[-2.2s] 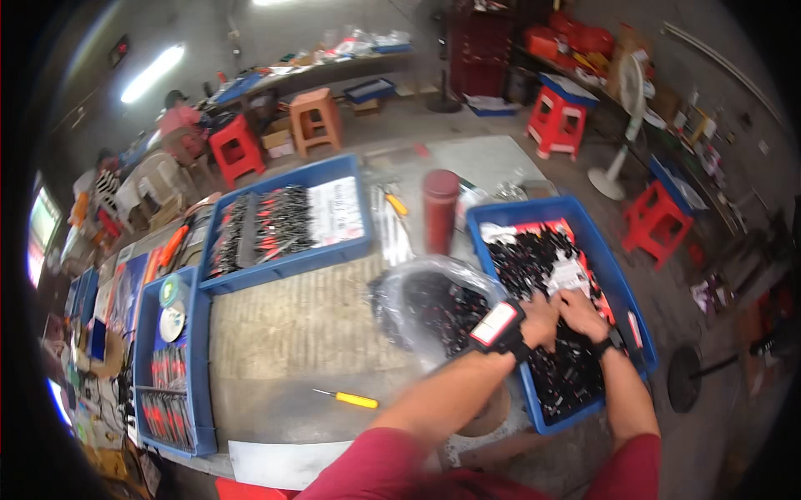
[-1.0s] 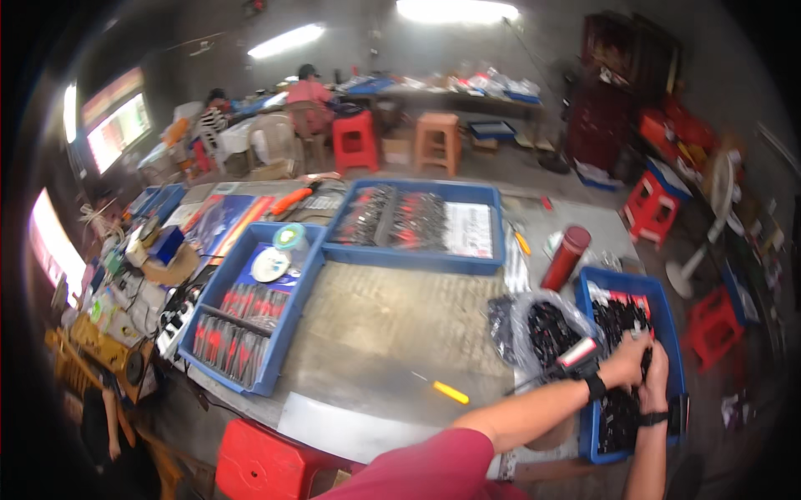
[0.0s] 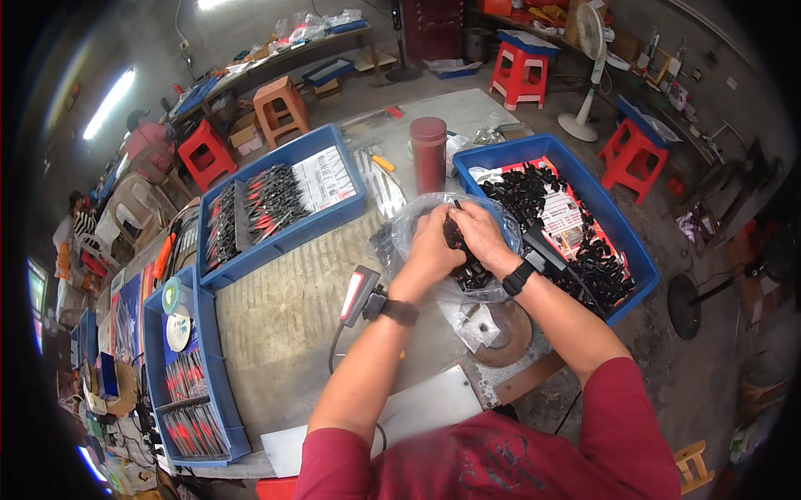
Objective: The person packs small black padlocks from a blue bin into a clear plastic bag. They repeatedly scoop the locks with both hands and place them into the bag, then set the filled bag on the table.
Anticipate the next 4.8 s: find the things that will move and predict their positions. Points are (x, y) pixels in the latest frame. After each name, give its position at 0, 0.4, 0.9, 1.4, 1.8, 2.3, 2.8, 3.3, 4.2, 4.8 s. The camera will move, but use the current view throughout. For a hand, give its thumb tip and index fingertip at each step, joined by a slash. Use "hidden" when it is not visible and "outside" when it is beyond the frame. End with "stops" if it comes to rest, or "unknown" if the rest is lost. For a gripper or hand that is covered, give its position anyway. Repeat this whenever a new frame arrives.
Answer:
handful of small black padlocks: hidden hidden hidden hidden (573, 284) (570, 269) (578, 240) (491, 220) (456, 216) hidden
left hand: (462, 254)/(445, 204) (447, 240)/(446, 204) (451, 244)/(443, 211) (560, 305)/(571, 256) (555, 327)/(573, 263) (567, 293)/(558, 237) (570, 259)/(572, 198) (494, 235)/(481, 186) (452, 247)/(449, 204) (450, 249)/(456, 215)
right hand: (453, 210)/(449, 215) (454, 219)/(452, 210) (473, 232)/(462, 220) (590, 238)/(595, 235) (573, 258)/(580, 255) (568, 244)/(562, 258) (578, 212)/(567, 214) (485, 194)/(479, 202) (455, 217)/(461, 206) (493, 216)/(493, 206)

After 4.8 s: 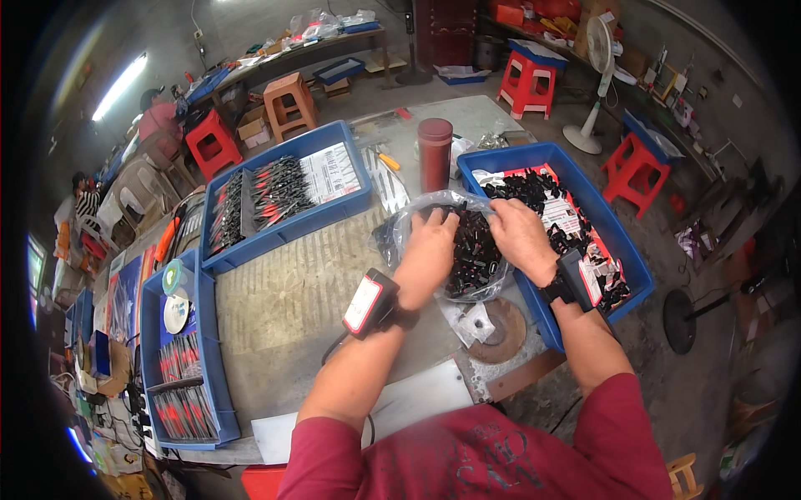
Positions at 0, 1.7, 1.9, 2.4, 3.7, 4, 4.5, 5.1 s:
clear plastic bag: (453, 247) (453, 226) (454, 226) (447, 229) (458, 243) stops
handful of small black padlocks: hidden hidden hidden hidden hidden hidden (575, 303) (579, 283)
left hand: (450, 247)/(457, 213) (392, 205)/(383, 187) (395, 204)/(384, 186) (399, 202)/(386, 182) (557, 308)/(571, 288) (558, 338)/(567, 289) (552, 335)/(566, 286) (574, 301)/(574, 262)
right hand: (493, 216)/(494, 206) (529, 173)/(527, 178) (529, 167)/(532, 158) (480, 207)/(480, 203) (590, 239)/(594, 234) (587, 273)/(598, 268) (571, 276)/(575, 282) (579, 259)/(571, 266)

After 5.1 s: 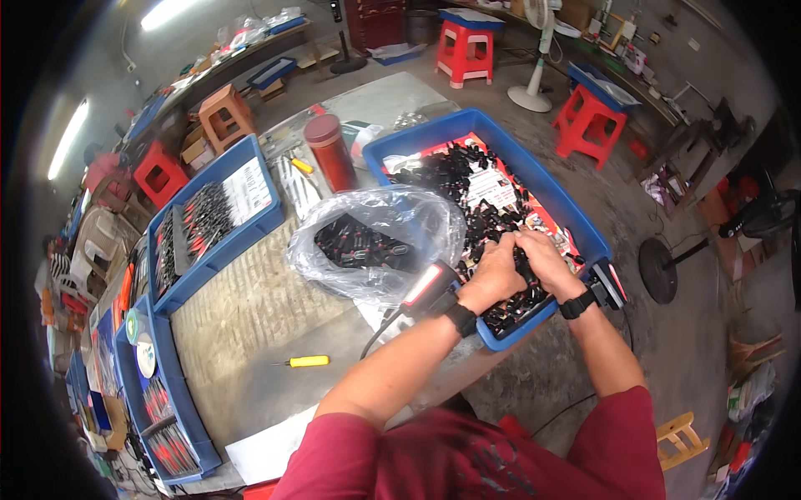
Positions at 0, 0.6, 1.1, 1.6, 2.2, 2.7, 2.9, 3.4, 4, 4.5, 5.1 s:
handful of small black padlocks: (521, 261) (505, 212) (388, 229) (378, 227) hidden hidden hidden hidden hidden hidden hidden
handful of small black padlocks: hidden hidden hidden hidden hidden hidden (496, 273) (512, 286) (519, 269) (524, 245) (414, 217)
left hand: (517, 282)/(512, 238) (514, 231)/(493, 178) (404, 249)/(378, 202) (378, 237)/(372, 205) (449, 263)/(454, 242) (471, 268)/(472, 229) (475, 286)/(475, 234) (484, 321)/(499, 279) (506, 296)/(504, 255) (522, 270)/(513, 224) (423, 240)/(408, 187)
right hand: (516, 234)/(509, 243) (495, 172)/(492, 186) (375, 190)/(375, 207) (373, 208)/(376, 201) (505, 189)/(510, 187) (485, 226)/(483, 215) (484, 251)/(481, 245) (522, 301)/(517, 268) (510, 273)/(501, 258) (519, 234)/(514, 231) (405, 204)/(412, 202)

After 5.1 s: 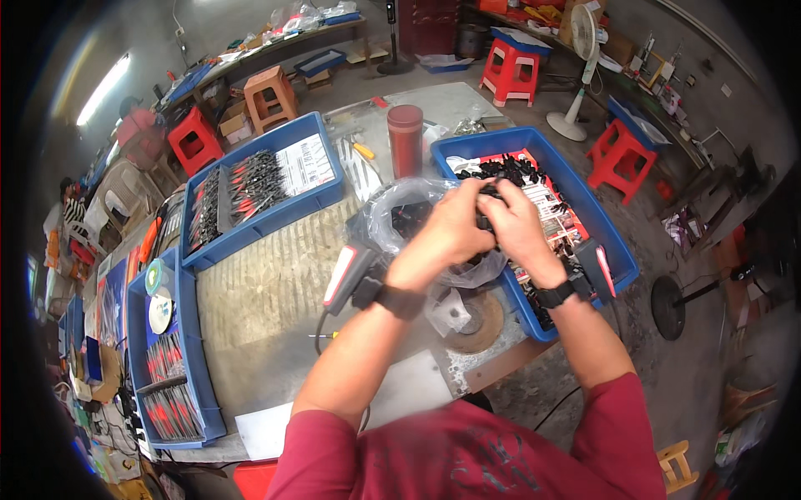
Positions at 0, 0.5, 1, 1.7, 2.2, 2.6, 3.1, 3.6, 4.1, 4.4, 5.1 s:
clear plastic bag: (422, 231) (422, 231) (444, 237) (440, 235) (434, 232) (435, 237) (434, 239) (435, 242) (431, 242) (436, 244) (413, 191)
handful of small black padlocks: (486, 210) (435, 217) hidden hidden hidden hidden hidden hidden hidden hidden hidden
handful of small black padlocks: hidden hidden hidden hidden (537, 280) (529, 295) (526, 294) (553, 259) (423, 236) hidden hidden
left hand: (491, 231)/(482, 183) (419, 231)/(427, 200) (399, 209)/(400, 189) (395, 233)/(372, 201) (388, 228)/(369, 197) (387, 238)/(370, 208) (385, 243)/(368, 214) (390, 244)/(377, 216) (395, 247)/(381, 218) (399, 247)/(381, 218) (342, 195)/(318, 170)
right hand: (481, 197)/(484, 197) (436, 217)/(434, 200) (486, 215)/(482, 205) (510, 269)/(497, 248) (537, 260)/(540, 237) (525, 317)/(524, 283) (525, 309)/(524, 293) (550, 267)/(548, 259) (427, 247)/(420, 229) (482, 210)/(490, 195) (463, 114)/(461, 121)

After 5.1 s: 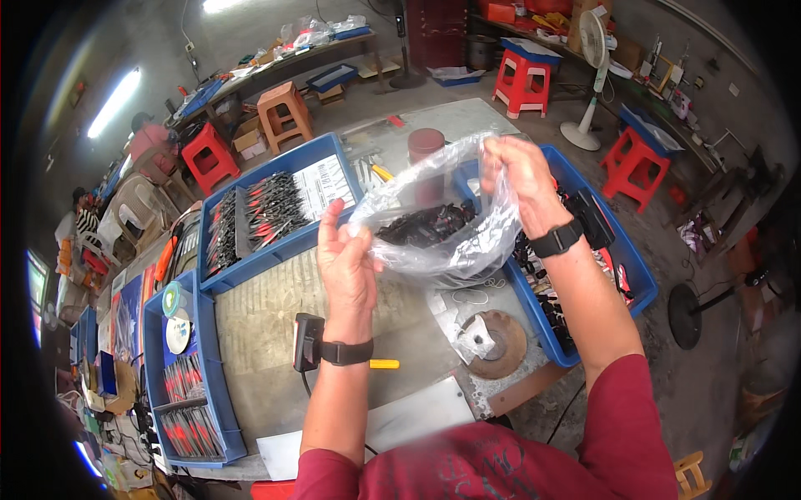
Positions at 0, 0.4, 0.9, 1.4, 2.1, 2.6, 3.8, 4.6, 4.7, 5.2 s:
clear plastic bag: (438, 221) (429, 236) (459, 246) (448, 257) (468, 245) (468, 245) (468, 245) (461, 252) stops
handful of small black padlocks: hidden hidden hidden hidden (512, 196) (514, 220) (528, 266) (443, 254) hidden hidden
left hand: (366, 227)/(339, 199) (366, 239)/(342, 212) (407, 264)/(384, 225) (395, 272)/(376, 233) (494, 344)/(508, 330) (489, 344)/(503, 329) (460, 298)/(465, 265) (404, 239)/(398, 219) (403, 239)/(395, 221) (413, 236)/(406, 215)
right hand: (487, 141)/(485, 147) (480, 150)/(476, 153) (529, 182)/(529, 167) (481, 289)/(482, 274) (506, 202)/(507, 192) (515, 228)/(513, 213) (533, 277)/(527, 263) (453, 267)/(448, 245) (507, 222)/(505, 218) (544, 278)/(551, 247)

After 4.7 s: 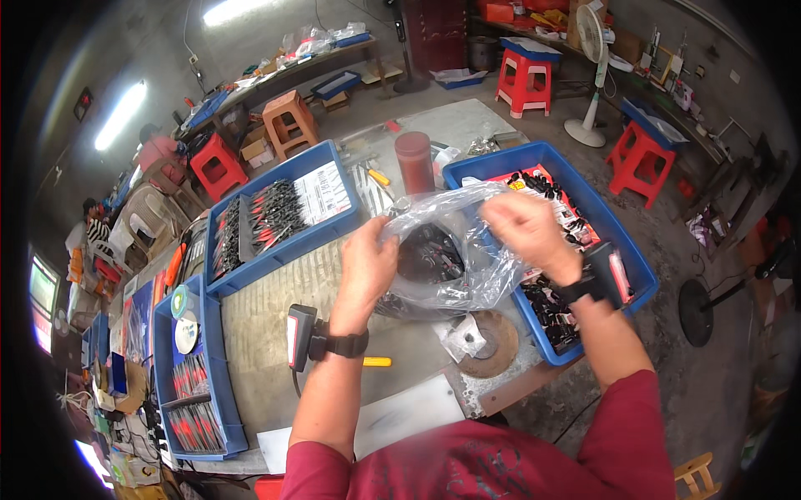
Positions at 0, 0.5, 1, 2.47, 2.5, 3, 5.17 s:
handful of small black padlocks: hidden (548, 298) (535, 288) hidden hidden hidden hidden
handful of small black padlocks: hidden hidden hidden (548, 311) (547, 311) (560, 285) hidden
left hand: (391, 240)/(385, 222) (401, 236)/(394, 216) (399, 238)/(394, 219) (401, 241)/(405, 219) (401, 241)/(405, 219) (399, 241)/(405, 220) (407, 245)/(407, 220)
right hand: (491, 219)/(490, 215) (540, 275)/(548, 244) (533, 300)/(531, 281) (544, 329)/(550, 292) (543, 330)/(547, 296) (558, 292)/(554, 282) (513, 246)/(508, 226)

